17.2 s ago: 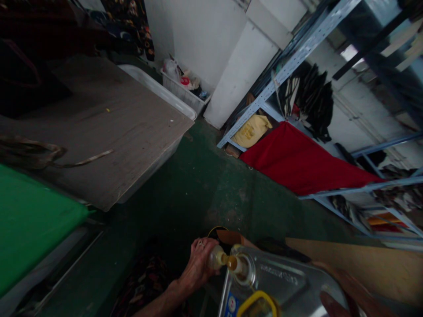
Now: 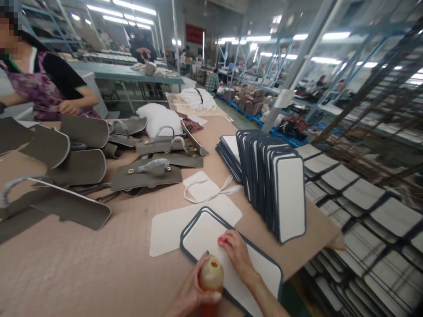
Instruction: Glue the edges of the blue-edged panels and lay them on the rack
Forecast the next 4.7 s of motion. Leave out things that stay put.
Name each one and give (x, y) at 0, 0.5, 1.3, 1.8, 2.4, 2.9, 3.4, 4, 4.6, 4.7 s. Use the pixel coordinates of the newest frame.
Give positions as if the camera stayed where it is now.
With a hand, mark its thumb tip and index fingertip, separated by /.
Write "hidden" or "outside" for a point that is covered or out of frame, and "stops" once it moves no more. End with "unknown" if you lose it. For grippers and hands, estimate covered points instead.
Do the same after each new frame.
plastic glue squeeze bottle: (211, 278) (212, 283) (216, 292) (221, 279) (214, 293) outside (262, 304) outside (278, 304) outside
red nozzle cap: (221, 240) (253, 273) (224, 263) (227, 266) (217, 258) (202, 278) (270, 278) outside (282, 271) (294, 294)
left hand: (217, 298)/(212, 256) (224, 285)/(212, 253) (227, 300)/(215, 261) (233, 294)/(218, 262) (229, 300)/(216, 261) outside/(213, 279) outside/(264, 268) outside outside/(281, 264) outside/(296, 284)
right hand: (219, 239)/(219, 242) (253, 275)/(250, 278) (220, 262)/(223, 263) (227, 264)/(225, 269) (251, 274)/(245, 261) (267, 268)/(260, 251) (267, 300)/(260, 257) outside outside/(343, 262) outside/(338, 270)

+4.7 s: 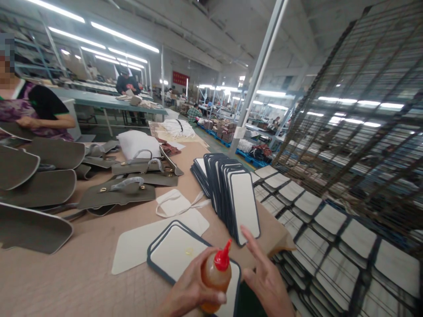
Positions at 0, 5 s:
left hand: (230, 303)/(227, 253) (177, 265)/(165, 271)

